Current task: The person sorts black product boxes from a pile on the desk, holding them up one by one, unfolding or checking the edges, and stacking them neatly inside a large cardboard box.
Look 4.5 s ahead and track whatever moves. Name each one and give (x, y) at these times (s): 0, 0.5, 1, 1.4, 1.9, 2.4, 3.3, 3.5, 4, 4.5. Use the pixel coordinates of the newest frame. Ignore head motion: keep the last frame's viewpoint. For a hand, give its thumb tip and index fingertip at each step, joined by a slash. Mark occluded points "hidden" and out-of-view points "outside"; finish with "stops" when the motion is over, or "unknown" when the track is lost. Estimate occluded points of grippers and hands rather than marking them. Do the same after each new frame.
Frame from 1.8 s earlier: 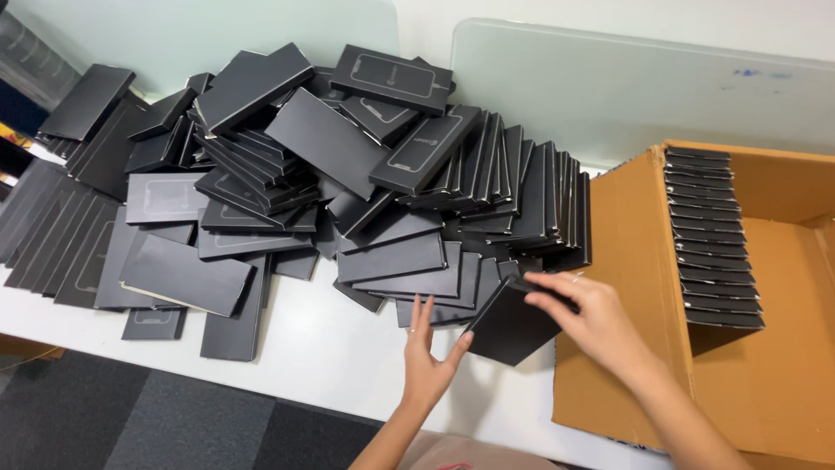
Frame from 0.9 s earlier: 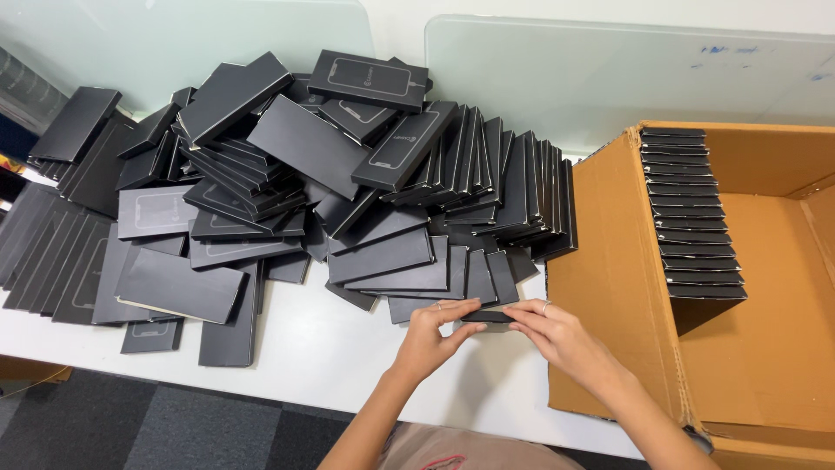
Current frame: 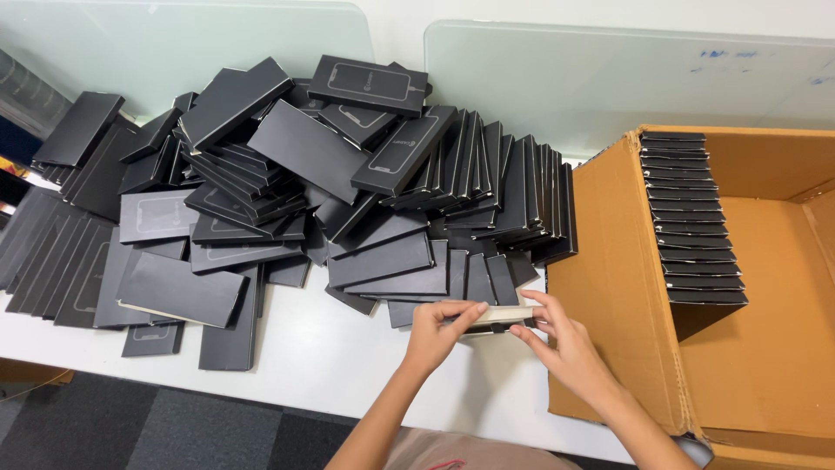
left hand: (480, 309)/(482, 306) (483, 320)/(488, 307) (481, 334)/(491, 318) (475, 332)/(486, 315) (466, 330)/(480, 313) (454, 322)/(470, 328) (452, 320)/(470, 327) (452, 318)/(474, 315) (445, 314)/(476, 307) (449, 323)/(476, 309)
right hand: (514, 330)/(521, 293) (520, 327)/(514, 302) (522, 334)/(516, 314) (519, 330)/(515, 311) (524, 331)/(508, 317) (530, 335)/(512, 334) (531, 332)/(495, 331) (531, 330)/(492, 331) (531, 338)/(500, 345) (534, 314)/(527, 304)

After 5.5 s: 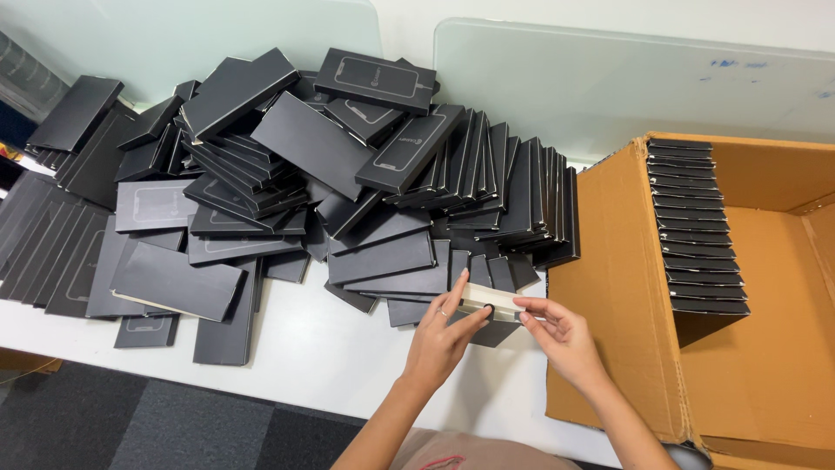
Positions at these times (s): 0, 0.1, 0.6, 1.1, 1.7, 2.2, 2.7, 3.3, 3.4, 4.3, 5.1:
flat black product box: (494, 315) (495, 316) (487, 320) (486, 317) (484, 321) (486, 322) (553, 321) (786, 354) (741, 358) (680, 333) (703, 330)
left hand: (484, 328)/(486, 309) (488, 329)/(481, 316) (467, 310)/(467, 296) (467, 312)/(469, 298) (467, 317)/(471, 301) (469, 322)/(471, 306) (505, 307)/(510, 276) (525, 285)/(521, 258) (528, 288)/(524, 262) (514, 292)/(509, 270) (411, 255)/(413, 255)
right hand: (525, 318)/(515, 304) (524, 318)/(515, 302) (526, 313)/(514, 301) (519, 310)/(512, 298) (521, 319)/(512, 308) (512, 326)/(514, 314) (620, 341)/(622, 328) outside outside (709, 342)/(723, 321) (575, 299)/(585, 262)

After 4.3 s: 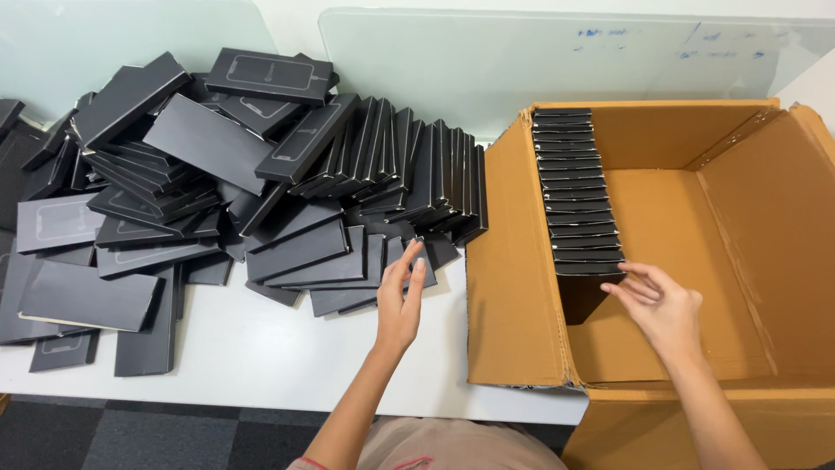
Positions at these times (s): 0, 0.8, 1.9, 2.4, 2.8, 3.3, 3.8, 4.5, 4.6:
flat black product box: (308, 138) (308, 138) (333, 165) (398, 229) (409, 280) (395, 298) (391, 299) (396, 291) (394, 291)
left hand: (422, 264)/(421, 244) (331, 242)/(337, 243) (312, 208)/(312, 214) (371, 253)/(365, 269) (378, 284)/(362, 249) (392, 306)/(393, 284) (395, 307)/(392, 285) (392, 277)/(399, 289) (389, 276)/(398, 279)
right hand: (612, 289)/(622, 268) (476, 262)/(482, 227) (417, 250)/(430, 213) (425, 249)/(409, 234) (439, 295)/(438, 277) (421, 305)/(419, 282) (427, 295)/(418, 284) (416, 297)/(420, 269) (416, 297)/(417, 273)

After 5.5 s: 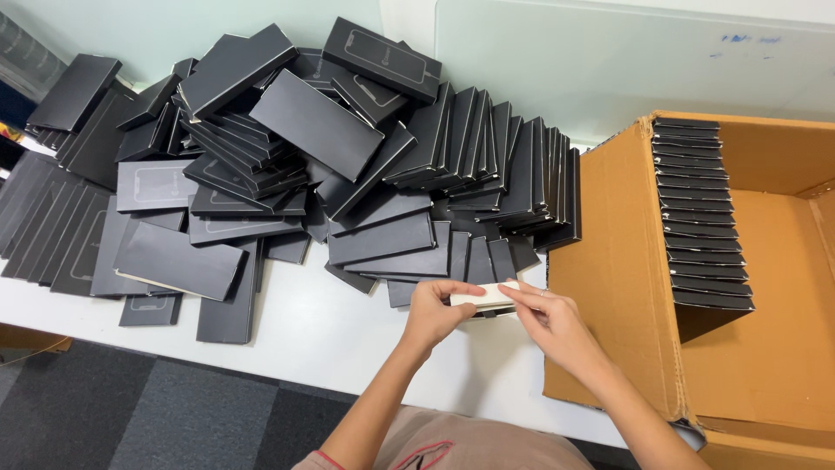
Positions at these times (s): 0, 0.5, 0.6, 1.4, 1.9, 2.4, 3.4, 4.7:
left hand: (470, 310)/(480, 293) (467, 310)/(479, 290) (465, 308)/(480, 288) (459, 302)/(481, 290) (448, 307)/(478, 289) (447, 305)/(476, 287) (445, 301)/(474, 284) (451, 298)/(479, 277)
right hand: (521, 307)/(504, 287) (529, 308)/(502, 283) (529, 308)/(502, 281) (524, 304)/(506, 283) (527, 305)/(512, 301) (534, 317)/(500, 312) (524, 306)/(495, 323) (514, 279)/(508, 281)

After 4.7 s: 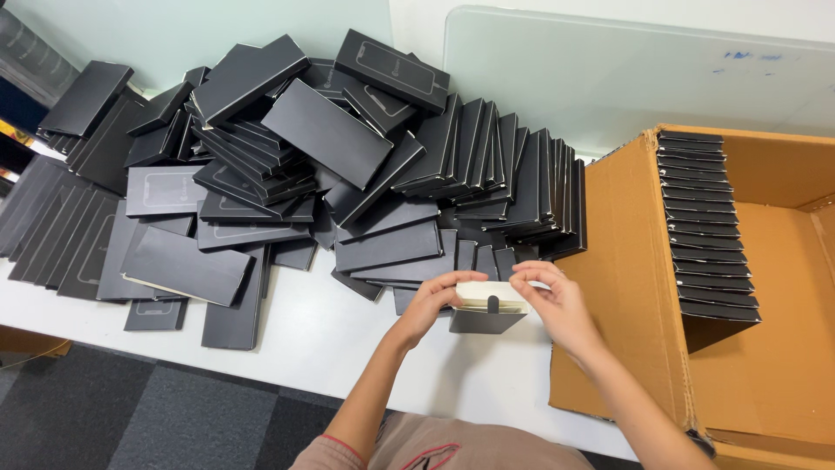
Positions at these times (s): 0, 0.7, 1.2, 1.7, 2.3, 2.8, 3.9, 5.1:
left hand: (457, 303)/(484, 282) (460, 306)/(487, 286) (463, 303)/(486, 277) (466, 307)/(484, 273) (476, 308)/(482, 270) (477, 309)/(481, 271) (469, 301)/(483, 271) (475, 300)/(482, 288)
right hand: (519, 284)/(512, 286) (521, 310)/(514, 301) (505, 306)/(505, 297) (499, 318)/(497, 302) (495, 310)/(496, 304) (497, 315)/(500, 301) (495, 321)/(500, 313) (522, 296)/(519, 285)

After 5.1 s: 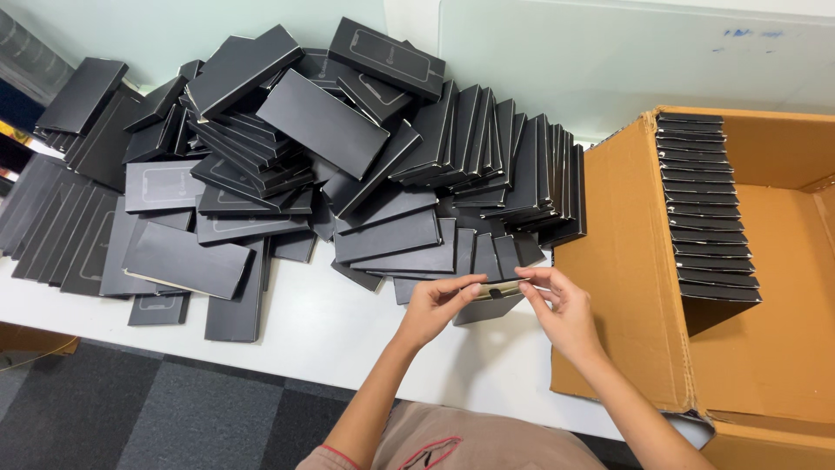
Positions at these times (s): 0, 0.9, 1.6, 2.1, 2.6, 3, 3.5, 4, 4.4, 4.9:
flat black product box: (493, 300) (491, 297) (494, 299) (571, 309) outside (719, 339) (713, 318) (731, 314) stops
left hand: (476, 291)/(483, 278) (477, 298)/(482, 284) (478, 303)/(481, 289) (529, 308)/(530, 263) (558, 298)/(567, 284) (558, 298)/(565, 290) (553, 299)/(561, 295) (533, 289)/(532, 268) (463, 264)/(457, 242) (355, 201)/(339, 189)
right hand: (523, 286)/(520, 275) (518, 298)/(513, 288) (521, 305)/(520, 294) (626, 321)/(628, 312) outside (769, 349)/(766, 332) (741, 330)/(753, 313) (748, 296)/(765, 272) (595, 262)/(597, 235) (523, 226)/(526, 194)

